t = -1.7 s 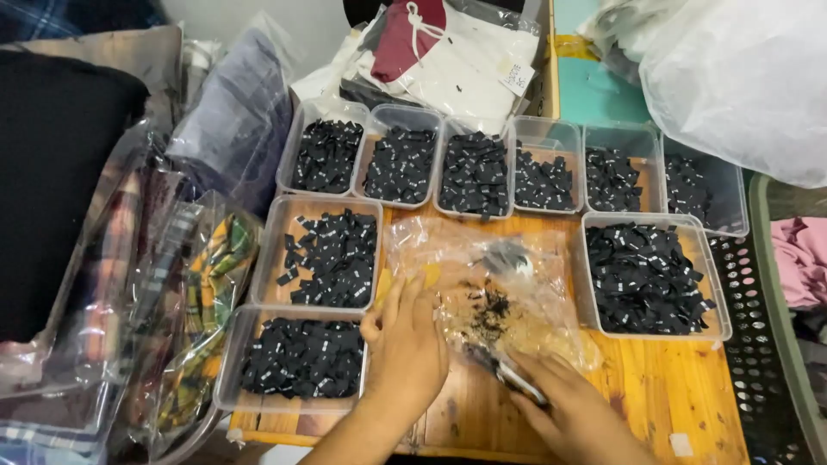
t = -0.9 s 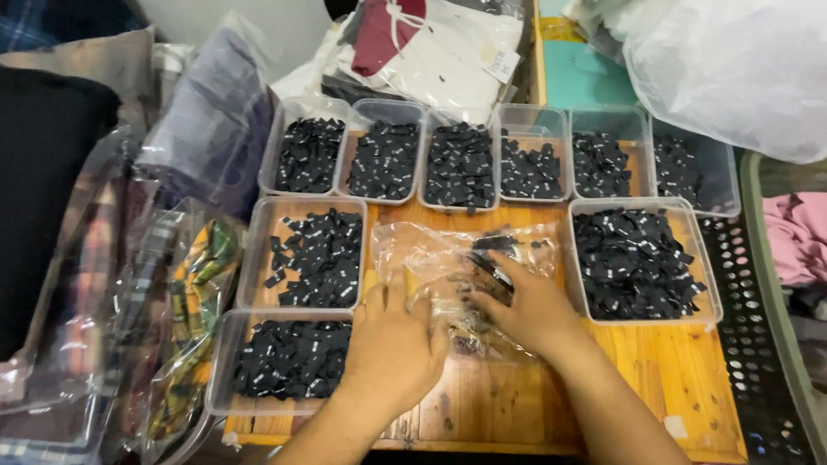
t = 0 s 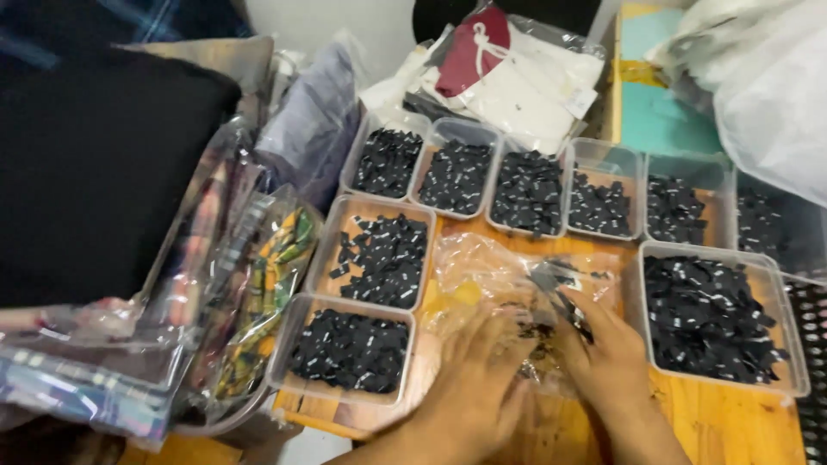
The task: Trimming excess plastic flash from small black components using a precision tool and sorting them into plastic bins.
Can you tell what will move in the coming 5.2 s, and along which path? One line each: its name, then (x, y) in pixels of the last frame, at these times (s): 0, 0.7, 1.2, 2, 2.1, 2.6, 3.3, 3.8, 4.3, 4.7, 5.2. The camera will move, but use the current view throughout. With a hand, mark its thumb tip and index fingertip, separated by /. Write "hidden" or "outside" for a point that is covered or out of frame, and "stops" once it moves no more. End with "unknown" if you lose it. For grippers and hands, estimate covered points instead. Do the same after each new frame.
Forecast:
small black metal snips: (566, 307) (609, 342) (418, 362) (595, 396) (621, 401) (776, 430) (770, 437) (562, 316) (592, 273) (744, 337) (727, 329)
clear plastic bag with black trimmings: (519, 304) (549, 304) (549, 304) (549, 304) (549, 304) (549, 304) (549, 304) (530, 307) (537, 304) stops
large clear tub of black labels: (715, 318) (715, 318) (715, 318) (715, 318) (715, 318) (715, 318) (728, 338) (751, 338) stops
left hand: (531, 385)/(540, 344) (358, 364)/(364, 347) (330, 357)/(329, 336) (570, 402)/(584, 390) (602, 409)/(616, 394) (583, 390)/(597, 378) (562, 375)/(577, 372) (545, 387)/(545, 371) (527, 397)/(527, 374) (548, 386)/(555, 369) (555, 369)/(566, 362)
right hand: (566, 318)/(570, 290) (597, 351)/(581, 299) (422, 369)/(418, 331) (529, 367)/(519, 371) (526, 358)/(516, 360) (735, 385)/(709, 371) (738, 431)/(760, 393) (564, 325)/(577, 311) (591, 286)/(594, 270) (729, 334)/(717, 332) (711, 339)/(733, 329)

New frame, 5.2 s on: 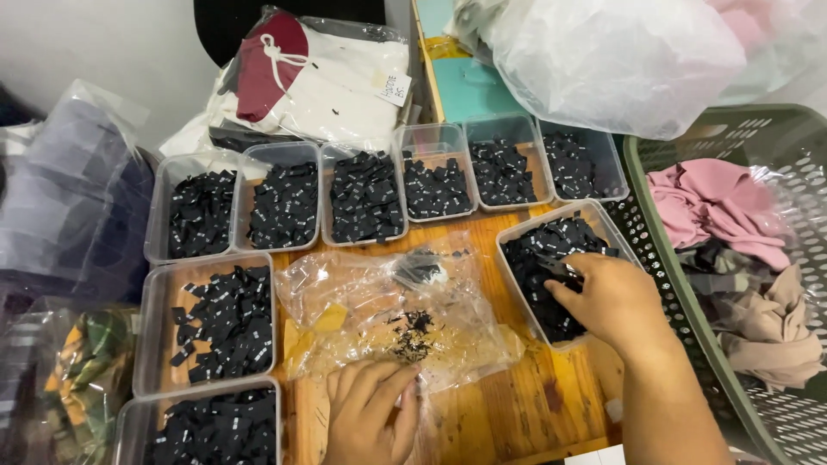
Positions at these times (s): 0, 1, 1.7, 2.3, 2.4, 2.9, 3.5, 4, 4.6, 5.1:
small black metal snips: (560, 269) (575, 327) (465, 362) (437, 371) (433, 370) (438, 365) (442, 372) (437, 373) stops
small black label: hidden (502, 320) (417, 351) (406, 357) (403, 355) (404, 352) (401, 357) (403, 359) stops
left hand: (412, 381)/(418, 370) (405, 391)/(406, 369) (405, 367)/(410, 349) (401, 360)/(404, 358) (398, 361)/(400, 356) (398, 360)/(403, 348) (398, 362)/(403, 358) (398, 364)/(402, 358) (402, 365)/(407, 363) (404, 367)/(409, 364)
right hand: (550, 283)/(565, 266) (511, 342)/(515, 335) (437, 365)/(435, 337) (437, 380)/(427, 358) (433, 380)/(424, 367) (433, 374)/(426, 354) (436, 380)/(440, 361) (428, 381)/(430, 359) (434, 383)/(433, 372) (426, 384)/(419, 363)

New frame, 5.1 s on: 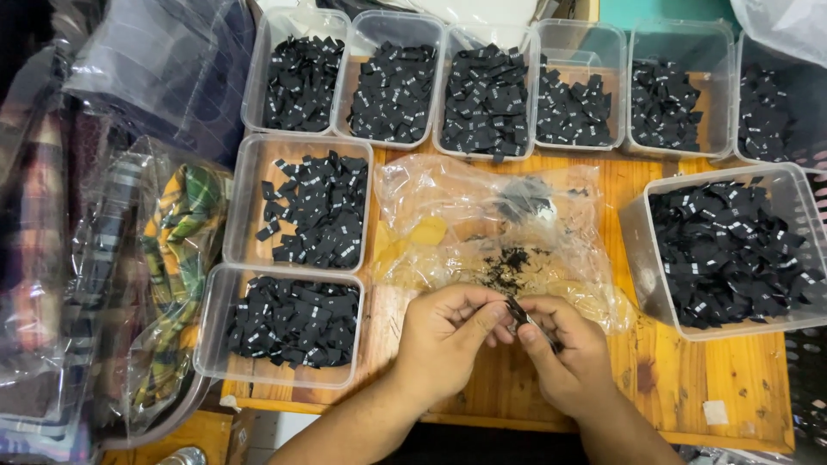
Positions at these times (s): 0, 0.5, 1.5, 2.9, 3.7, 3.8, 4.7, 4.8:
small black metal snips: (534, 325) (532, 325) (533, 322) (534, 322) (566, 318) (565, 320) stops
left hand: (505, 308)/(511, 306) (504, 307)/(510, 307) (501, 302)/(507, 307) (504, 304)/(507, 309) (499, 299)/(508, 288) (496, 298)/(507, 284) (496, 298)/(507, 280) (498, 297)/(506, 272)
right hand: (523, 332)/(517, 306) (523, 329)/(520, 308) (521, 325)/(522, 318) (522, 325)/(523, 316) (528, 319)/(533, 304) (528, 318)/(532, 309) stops

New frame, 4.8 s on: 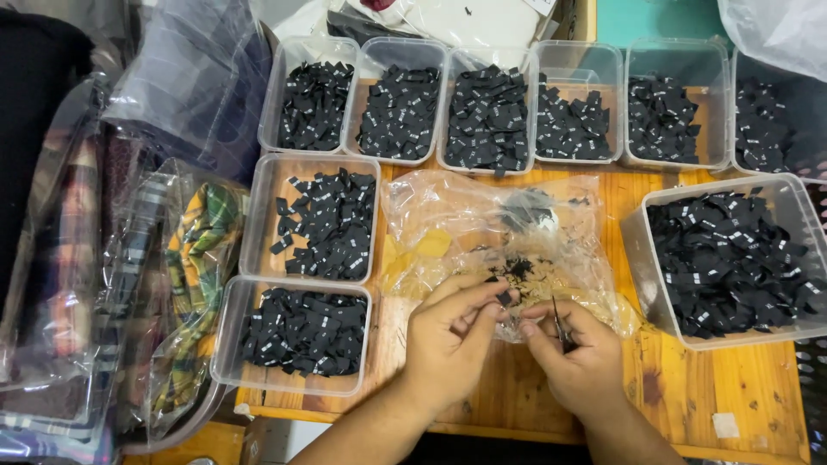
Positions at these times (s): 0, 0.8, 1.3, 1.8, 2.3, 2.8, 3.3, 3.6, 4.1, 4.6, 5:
small black metal snips: (560, 325) (563, 317) (553, 318) (556, 323) (553, 329) (558, 323) (555, 323) (539, 324) (536, 329) stops
small black label: (505, 298) (523, 306) (515, 312) (514, 313) (512, 311) (519, 315) (508, 305) stops
left hand: (497, 306)/(505, 282) (511, 319)/(521, 282) (509, 315)/(515, 304) (508, 319)/(508, 314) (508, 317)/(511, 301) (516, 323)/(519, 304) (501, 310)/(507, 309) (500, 309)/(506, 306) (499, 310)/(506, 311) stops
right hand: (526, 325)/(527, 318) (532, 318)/(534, 319) (524, 320)/(524, 313) (527, 319)/(528, 314) (523, 329)/(525, 314) (529, 324)/(529, 319) (564, 337)/(519, 301) (534, 329)/(524, 309) (526, 333)/(515, 311) (523, 335)/(508, 322) (522, 333)/(507, 328)

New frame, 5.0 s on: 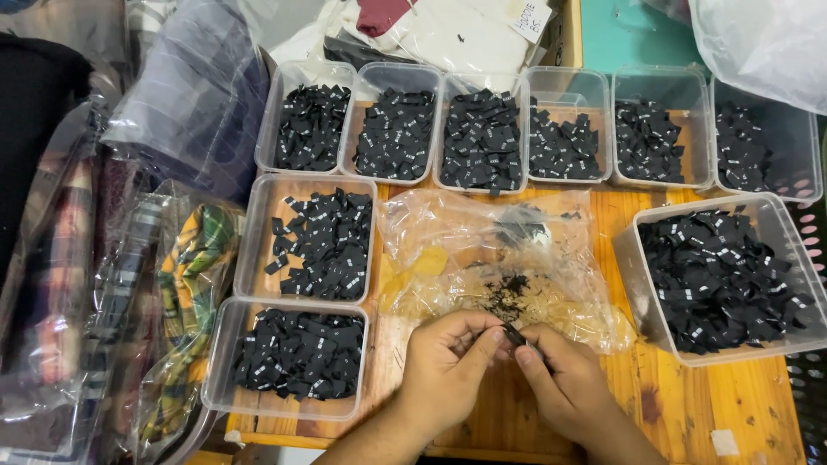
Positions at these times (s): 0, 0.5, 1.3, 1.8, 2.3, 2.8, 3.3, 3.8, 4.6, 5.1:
small black metal snips: (529, 346) (523, 344) (524, 342) (523, 337) (553, 340) (549, 326) (567, 326) (675, 199) (552, 161) (506, 181)
small black label: (505, 327) (507, 327) (506, 326) (508, 325) (497, 320) (503, 317) (517, 314) (617, 202) hidden hidden
left hand: (499, 332)/(504, 333) (500, 333)/(507, 339) (501, 330)/(508, 333) (501, 329)/(506, 327) (483, 321)/(505, 308) (499, 333)/(503, 296) (499, 334)/(506, 306) (496, 334)/(505, 311) (498, 333)/(510, 326) (499, 334)/(510, 329)
right hand: (520, 351)/(505, 346) (521, 349)/(511, 353) (519, 344)/(515, 356) (526, 338)/(517, 357) (530, 338)/(528, 329) (520, 332)/(518, 314) (539, 323)/(536, 311) (642, 192)/(634, 197) (544, 176)/(539, 177) (502, 192)/(500, 182)

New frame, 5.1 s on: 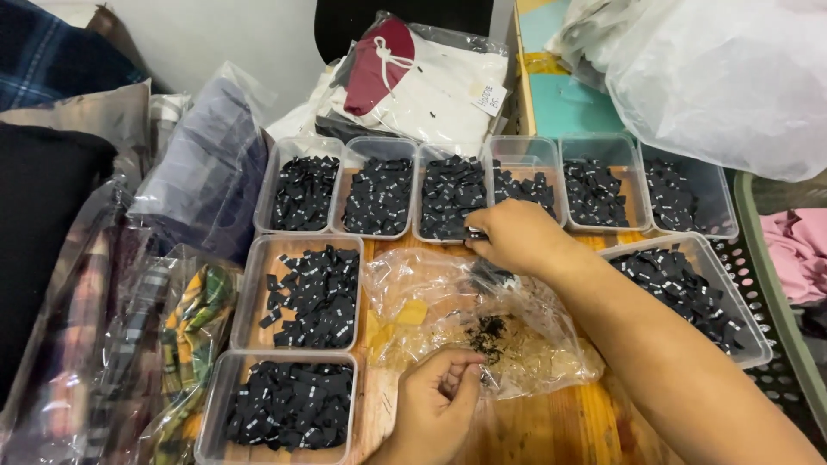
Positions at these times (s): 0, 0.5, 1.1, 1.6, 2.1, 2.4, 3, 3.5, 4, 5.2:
small black metal snips: (477, 232) (565, 258) (714, 302) (740, 294) (688, 273) (707, 276) (638, 323) (529, 375) (528, 367) (519, 377)
small black label: hidden hidden hidden hidden hidden (688, 267) (576, 309) (483, 365) (491, 362) (482, 364)
left hand: (478, 368)/(488, 363) (474, 367)/(486, 361) (472, 379)/(482, 360) (466, 373)/(470, 353) (471, 374)/(472, 356) (468, 375)/(469, 355) (500, 375)/(506, 359) (481, 368)/(480, 365) (488, 371)/(490, 356) (479, 368)/(483, 362)
right hand: (473, 242)/(472, 233) (480, 235)/(469, 223) (680, 304)/(677, 290) (724, 295)/(718, 268) (679, 282)/(672, 264) (691, 281)/(685, 276) (587, 327)/(580, 331) (506, 371)/(506, 350) (506, 373)/(502, 364) (518, 389)/(508, 383)

